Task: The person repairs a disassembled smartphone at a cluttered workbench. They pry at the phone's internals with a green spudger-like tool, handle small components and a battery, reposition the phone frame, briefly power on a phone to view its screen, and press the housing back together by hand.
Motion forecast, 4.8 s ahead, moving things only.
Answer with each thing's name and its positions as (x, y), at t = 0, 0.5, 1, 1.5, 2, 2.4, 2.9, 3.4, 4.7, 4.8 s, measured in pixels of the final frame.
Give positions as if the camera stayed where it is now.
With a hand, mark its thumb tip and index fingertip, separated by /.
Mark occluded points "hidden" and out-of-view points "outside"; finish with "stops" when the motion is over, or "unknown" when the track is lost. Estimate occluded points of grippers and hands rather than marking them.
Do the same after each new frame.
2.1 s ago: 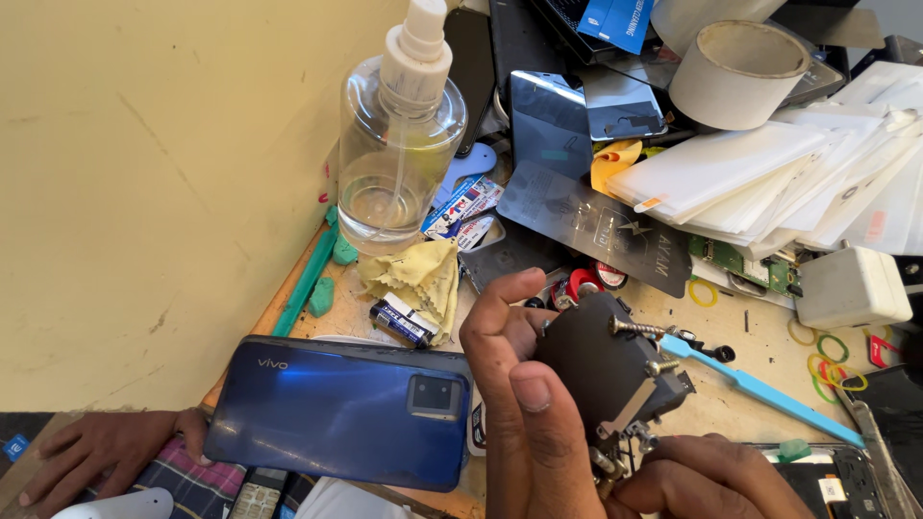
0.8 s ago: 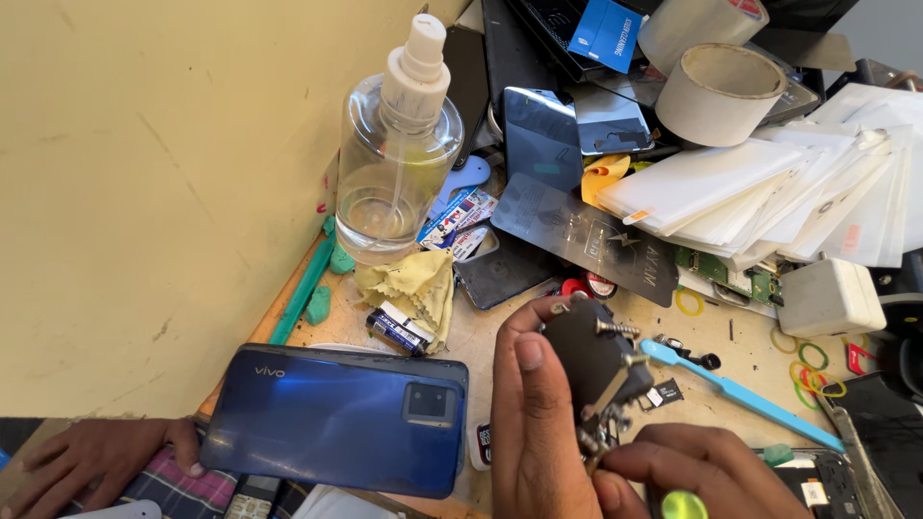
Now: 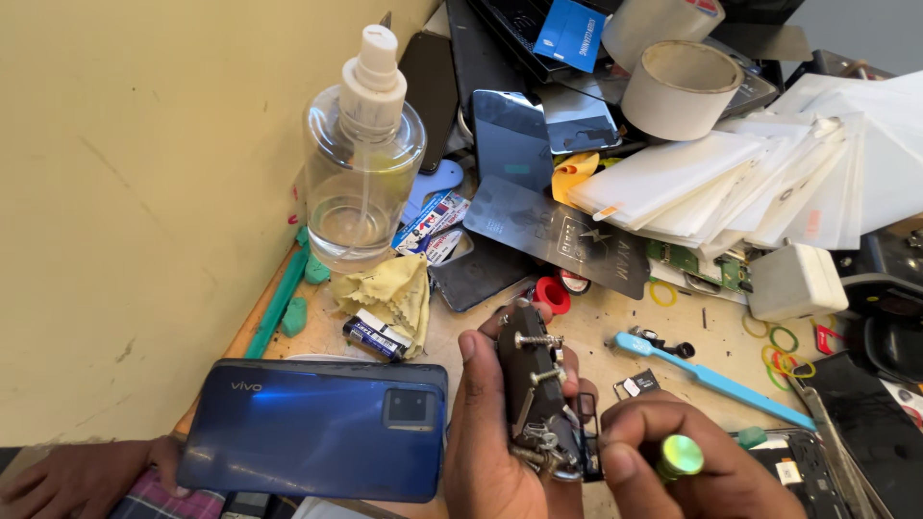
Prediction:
round black magnet with screws stuck on it: (537, 389) (543, 411) (539, 411) (426, 383) (317, 309) (345, 311) (331, 337) stops
green precision screwdriver: (678, 460) (705, 498) (696, 496) (794, 483) (758, 361) (811, 423) outside outside outside outside
left hand: (456, 342)/(529, 308) (465, 343)/(545, 324) (460, 345)/(545, 322) (381, 318)/(452, 298) (269, 251)/(324, 260) (360, 265)/(330, 276) (615, 409)/(604, 375) outside outside outside
right hand: (623, 451)/(626, 452) (621, 485)/(627, 474) (614, 487)/(625, 476) (704, 469)/(708, 466) (742, 377)/(752, 364) (782, 443)/(790, 434) outside outside outside outside

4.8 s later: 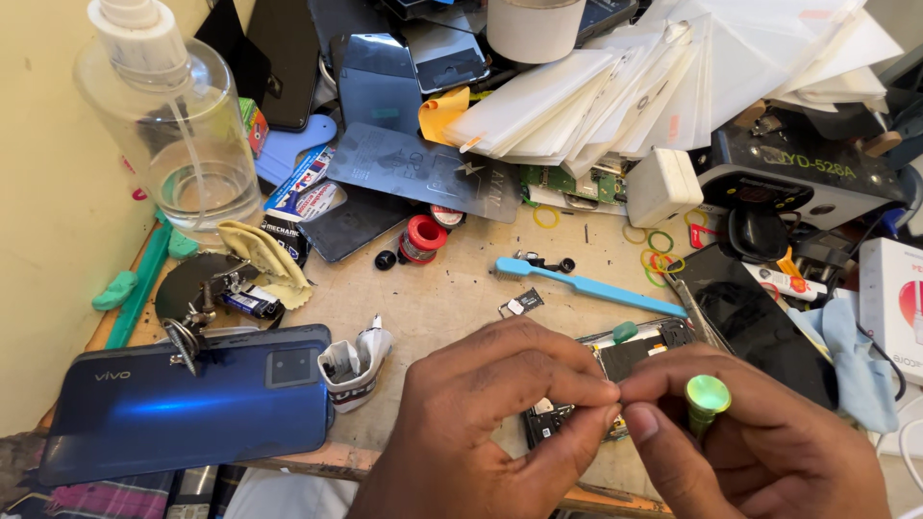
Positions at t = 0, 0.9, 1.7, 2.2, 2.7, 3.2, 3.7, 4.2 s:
green precision screwdriver: (704, 402) (750, 476) (773, 449) (753, 449) (743, 431) (699, 386) (712, 375) (712, 375)
tiny screw: hidden (606, 416) (608, 419) (598, 420) (593, 399) (554, 381) (560, 370) hidden
left hand: (608, 415)/(597, 396) (592, 433)/(588, 409) (579, 435)/(580, 416) (574, 440)/(571, 420) (579, 416)/(579, 395) (542, 399)/(550, 378) (551, 388)/(550, 367) (547, 380)/(548, 346)
right hand: (649, 414)/(638, 387) (667, 474)/(688, 473) (839, 476)/(792, 463) (794, 468)/(792, 440) (733, 429)/(788, 388) (672, 390)/(723, 351) (686, 373)/(752, 331) (689, 374)/(753, 329)

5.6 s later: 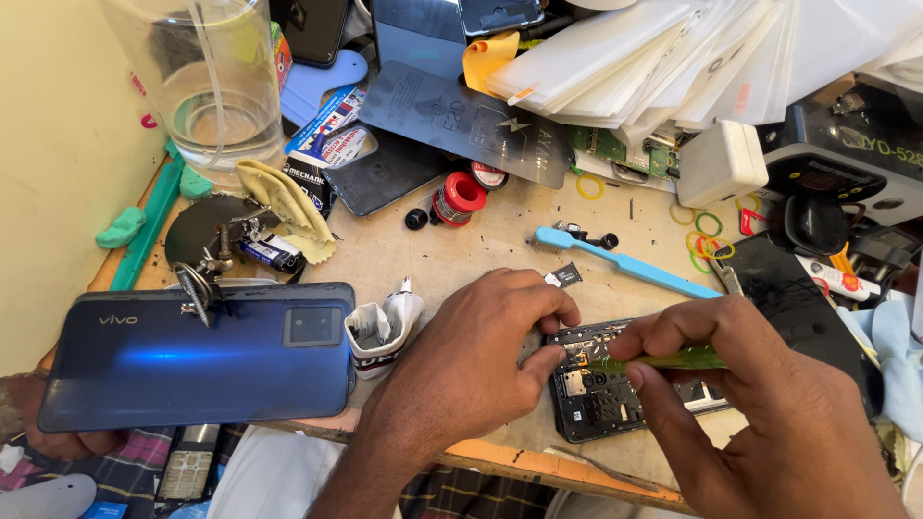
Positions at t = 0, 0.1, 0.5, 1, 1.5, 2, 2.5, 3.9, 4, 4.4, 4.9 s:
green precision screwdriver: (671, 360) (669, 360) (666, 369) (651, 368) (635, 365) (639, 353) (614, 370) (680, 235) (674, 235) (649, 361) (671, 415)
right hand: (645, 389)/(667, 357) (647, 390)/(669, 362) (627, 369)/(687, 349) (596, 365)/(644, 340) (609, 390)/(652, 357) (610, 376)/(659, 343) (603, 398)/(624, 367) (659, 248)/(672, 237) (652, 245)/(661, 234) (623, 373)/(632, 363) (641, 429)/(639, 413)

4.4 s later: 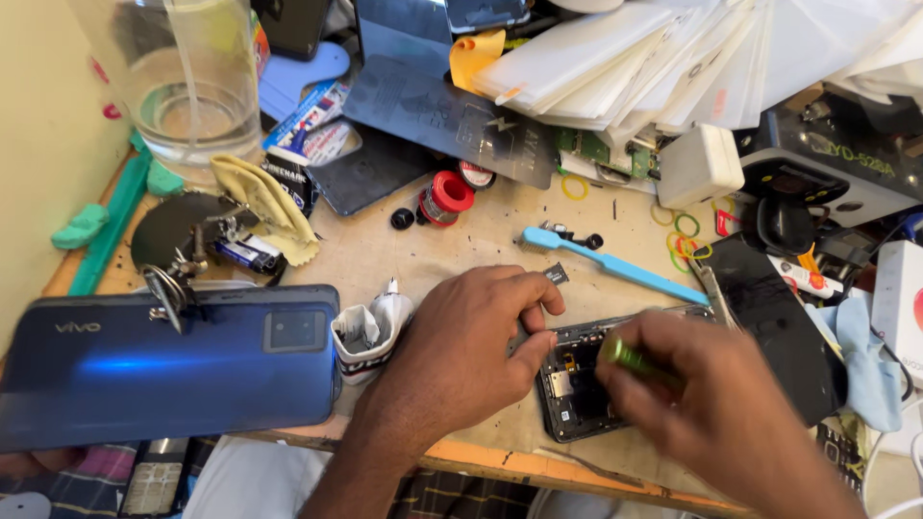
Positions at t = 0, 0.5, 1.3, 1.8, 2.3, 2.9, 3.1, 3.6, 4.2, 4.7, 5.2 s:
green precision screwdriver: (635, 360) (652, 408) (622, 428) (634, 421) (691, 415) (688, 393) (693, 393) (692, 442) (669, 444) (648, 445) (647, 434)
right hand: (609, 373)/(618, 362) (626, 426)/(624, 411) (609, 454)/(596, 433) (620, 448)/(613, 428) (723, 428)/(738, 351) (692, 419)/(755, 351) (691, 416)/(761, 355) (670, 439)/(736, 396) (656, 469)/(690, 459) (654, 454)/(688, 445) (626, 446)/(679, 420)

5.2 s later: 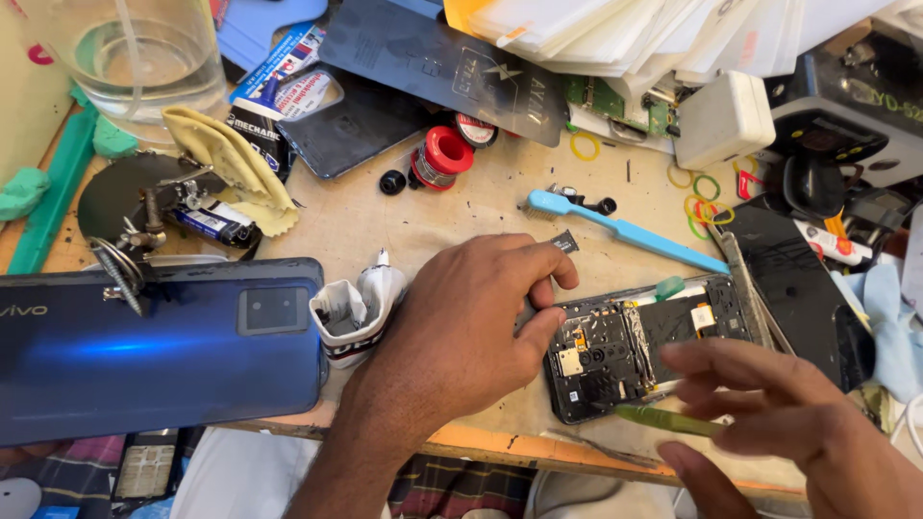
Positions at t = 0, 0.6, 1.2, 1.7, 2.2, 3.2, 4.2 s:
green precision screwdriver: (678, 422) (704, 424) (700, 425) (633, 433) (820, 314) (638, 199) (638, 199)
disassembled black smartphone: (649, 347) (649, 347) (649, 347) (649, 347) (649, 347) (646, 367) (630, 311)
left hand: (556, 323)/(556, 292) (539, 306)/(555, 288) (532, 310)/(547, 292) (531, 321)/(550, 291) (531, 317)/(553, 290) (635, 462)/(664, 297) (640, 361)/(632, 228)
right hand: (645, 429)/(707, 402) (658, 411)/(720, 393) (669, 439)/(737, 419) (640, 459)/(679, 456) (786, 335)/(810, 320) (678, 433)/(648, 289) (682, 359)/(662, 293)

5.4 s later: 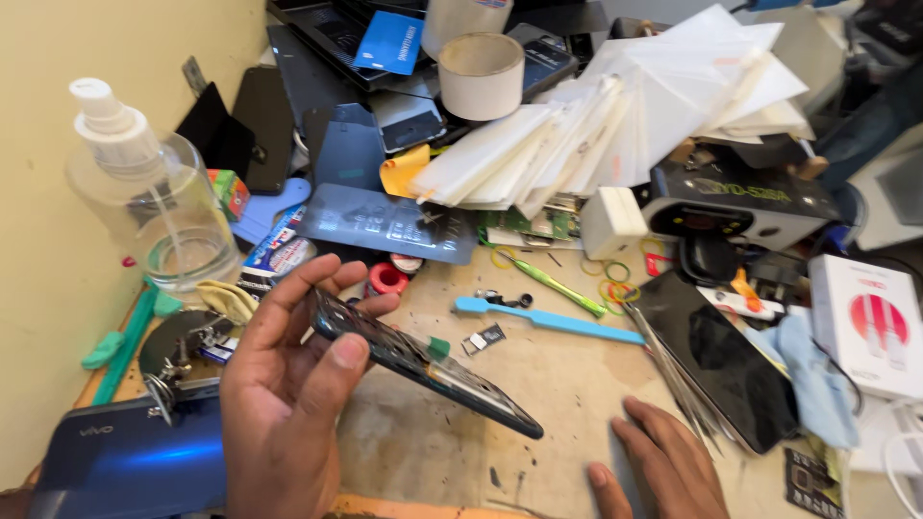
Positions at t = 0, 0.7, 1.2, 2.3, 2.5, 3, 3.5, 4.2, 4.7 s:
disassembled black smartphone: (425, 368) (422, 360) (391, 356) (569, 443) (563, 438) (566, 459) (546, 453) (546, 453) (565, 413)
left hand: (359, 342)/(333, 264) (359, 347)/(328, 266) (337, 330)/(314, 265) (491, 465)/(448, 363) (506, 492)/(461, 377) (506, 447)/(513, 393) (484, 453)/(498, 411) (526, 503)/(495, 410) (545, 445)/(511, 383)
right hand: (598, 463)/(623, 423) (596, 455)/(620, 425) (639, 471)/(652, 438) (694, 476)/(664, 440) (682, 483)/(662, 432) (678, 493)/(646, 465) (614, 359)/(599, 314) (727, 483)/(716, 425) (690, 475)/(688, 414)

